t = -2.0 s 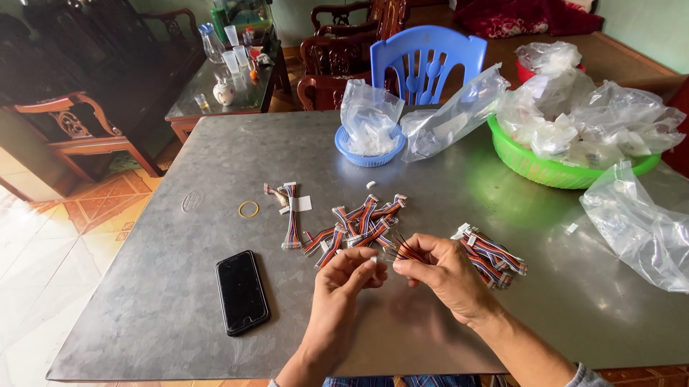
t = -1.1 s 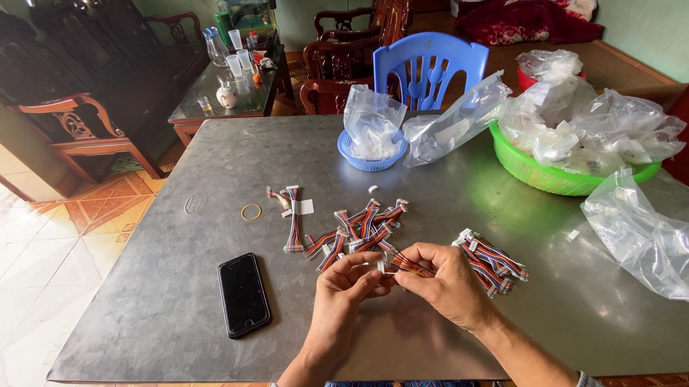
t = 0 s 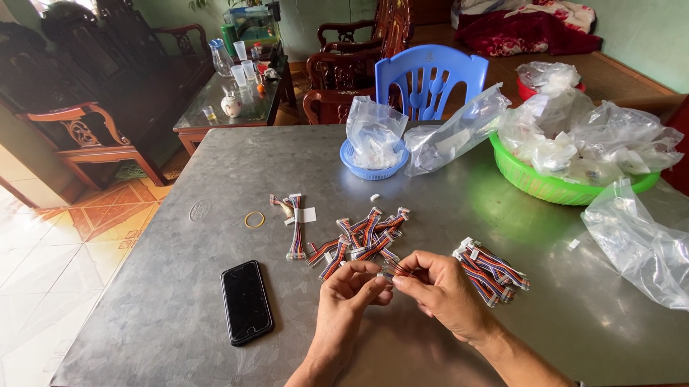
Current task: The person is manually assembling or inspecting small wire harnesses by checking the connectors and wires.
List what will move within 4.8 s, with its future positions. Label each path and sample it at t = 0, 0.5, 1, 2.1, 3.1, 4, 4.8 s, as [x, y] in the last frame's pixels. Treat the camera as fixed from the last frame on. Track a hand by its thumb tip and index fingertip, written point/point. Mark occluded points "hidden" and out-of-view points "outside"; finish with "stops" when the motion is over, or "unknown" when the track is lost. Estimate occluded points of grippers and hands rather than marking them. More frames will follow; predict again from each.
right hand: [393, 280]/[398, 285] [395, 280]/[403, 282] [400, 283]/[406, 285] [393, 286]/[396, 288] [402, 282]/[409, 284] [396, 285]/[406, 290] [405, 281]/[417, 287]

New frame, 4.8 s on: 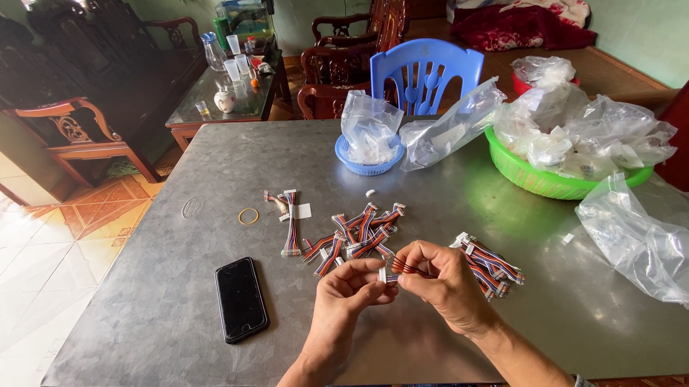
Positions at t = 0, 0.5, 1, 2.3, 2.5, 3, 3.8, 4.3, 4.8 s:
left hand: [385, 283]/[384, 266] [385, 283]/[385, 266] [382, 282]/[384, 268] [385, 281]/[383, 266] [384, 281]/[383, 267] [383, 281]/[384, 266] [382, 275]/[384, 281] [388, 287]/[394, 268] [386, 282]/[386, 265]

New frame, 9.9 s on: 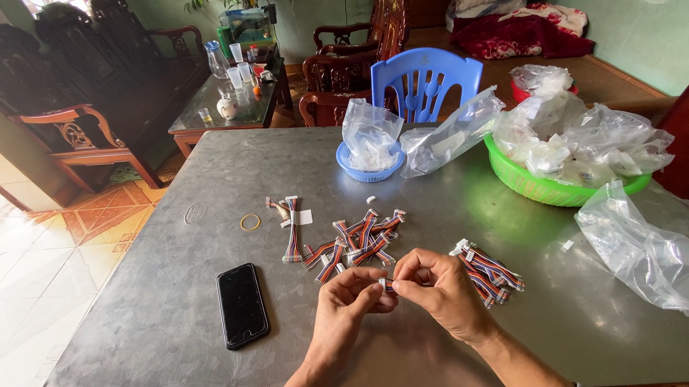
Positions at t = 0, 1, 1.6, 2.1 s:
multicolored wire harness: [395, 285] [397, 286] [396, 283] [414, 272]
small white connector housing: [382, 284] [384, 284] [384, 281] [401, 271]
left hand: [379, 286]/[387, 276] [383, 283]/[391, 277] [381, 285]/[385, 277] [346, 273]/[352, 262]
right hand: [393, 284]/[403, 290] [399, 285]/[405, 291] [391, 284]/[401, 291] [411, 274]/[420, 282]

